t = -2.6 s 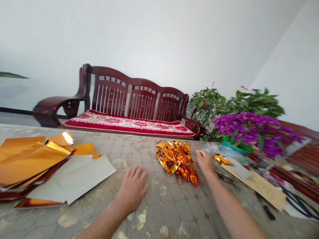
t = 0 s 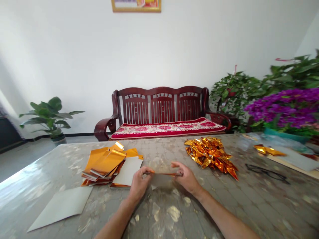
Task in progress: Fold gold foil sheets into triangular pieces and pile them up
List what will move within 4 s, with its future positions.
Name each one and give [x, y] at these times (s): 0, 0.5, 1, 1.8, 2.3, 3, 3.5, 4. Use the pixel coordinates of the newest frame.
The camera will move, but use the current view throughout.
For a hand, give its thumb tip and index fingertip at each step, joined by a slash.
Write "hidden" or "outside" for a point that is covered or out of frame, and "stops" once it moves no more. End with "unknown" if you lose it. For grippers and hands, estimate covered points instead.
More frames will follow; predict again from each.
gold foil sheet with white back: [163, 173] [163, 180] [160, 180] [166, 180] [163, 174] [162, 171] stops
left hand: [151, 173]/[152, 173] [150, 177]/[151, 165] [153, 171]/[152, 165] [155, 181]/[163, 175] [159, 186]/[167, 182] [158, 181]/[158, 185] [157, 178]/[154, 184] [157, 179]/[155, 185]
right hand: [174, 176]/[172, 165] [174, 174]/[170, 176] [172, 176]/[166, 175] [175, 175]/[167, 170] [176, 179]/[166, 174] [171, 178]/[172, 181] stops

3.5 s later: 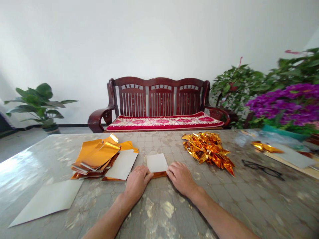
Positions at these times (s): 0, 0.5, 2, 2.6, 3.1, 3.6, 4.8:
gold foil sheet with white back: [158, 165] [157, 165] [161, 159] stops
left hand: [152, 172]/[149, 178] [152, 173]/[149, 178] [155, 168]/[154, 171] [154, 167]/[156, 169] [156, 164]/[156, 170] [156, 164]/[154, 170] [157, 163]/[153, 167]
right hand: [168, 169]/[169, 174] [168, 168]/[170, 174] [170, 164]/[172, 168] [170, 164]/[171, 168] [170, 162]/[171, 166] stops

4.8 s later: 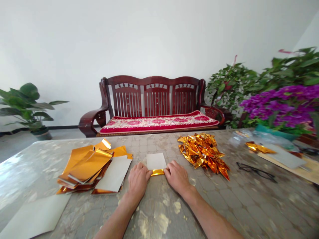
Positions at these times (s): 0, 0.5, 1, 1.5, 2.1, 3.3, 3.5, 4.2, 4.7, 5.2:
gold foil sheet with white back: [157, 164] [156, 164] [156, 164] [155, 164] [156, 164] [155, 171] [157, 168] stops
left hand: [151, 170]/[147, 175] [151, 171]/[147, 173] [156, 177]/[160, 175] [163, 187]/[161, 173] [152, 183]/[154, 179] [156, 174]/[160, 170] [152, 171]/[155, 173] [159, 176]/[160, 173] [157, 175]/[157, 179] [153, 173]/[153, 177]
right hand: [166, 169]/[168, 171] [166, 169]/[168, 171] [165, 168]/[168, 170] [164, 168]/[167, 165] [168, 166]/[169, 164] [164, 171]/[160, 168] [165, 168]/[162, 168] [161, 171]/[161, 173] [162, 174]/[163, 175] [167, 171]/[167, 173]

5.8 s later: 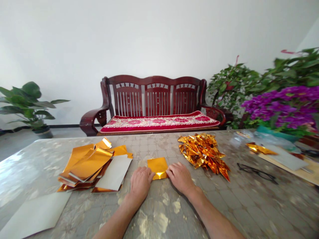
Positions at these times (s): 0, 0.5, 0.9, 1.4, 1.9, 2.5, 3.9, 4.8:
left hand: [153, 171]/[150, 178] [153, 172]/[150, 176] [153, 173]/[150, 176] [159, 180]/[161, 179] [154, 184]/[156, 181] [154, 187]/[158, 185] [150, 172]/[154, 172] [155, 175]/[156, 178]
right hand: [168, 169]/[170, 174] [167, 171]/[170, 173] [167, 171]/[170, 174] [167, 171]/[167, 166] [167, 171]/[167, 164] [168, 168]/[170, 169] [167, 168]/[163, 167] [163, 175]/[163, 176]

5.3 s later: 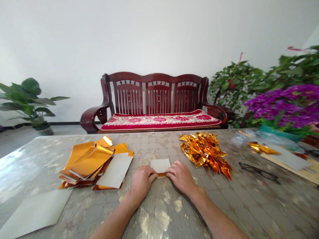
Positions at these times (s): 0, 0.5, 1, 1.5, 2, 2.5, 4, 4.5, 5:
left hand: [156, 174]/[155, 177] [154, 173]/[153, 177] [155, 172]/[150, 176] [158, 174]/[160, 175] [157, 184]/[160, 180] [154, 185]/[156, 182] [155, 181]/[164, 180] [165, 187]/[162, 177] [158, 176]/[160, 177]
right hand: [166, 173]/[165, 174] [168, 171]/[169, 174] [168, 171]/[169, 173] [169, 171]/[169, 168] [166, 171]/[167, 162] [173, 170]/[168, 165] [166, 173]/[161, 171] [172, 177]/[164, 170] [170, 179]/[165, 171]

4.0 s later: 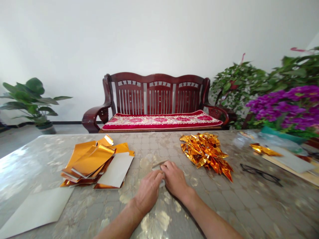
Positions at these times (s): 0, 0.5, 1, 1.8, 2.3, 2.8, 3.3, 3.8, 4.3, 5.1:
left hand: [156, 181]/[165, 181] [166, 187]/[163, 177] [158, 176]/[160, 177] [156, 172]/[155, 174] [155, 170]/[153, 173] [153, 169]/[151, 173] [153, 169]/[152, 173] [153, 169]/[151, 174] [156, 171]/[158, 172] [165, 184]/[165, 172]
right hand: [166, 173]/[161, 171] [172, 177]/[164, 171] [170, 179]/[165, 171] [169, 164]/[169, 167] [168, 164]/[169, 166] [169, 164]/[169, 166] [169, 164]/[169, 166] [168, 164]/[168, 166] [169, 164]/[168, 164] [171, 163]/[173, 165]

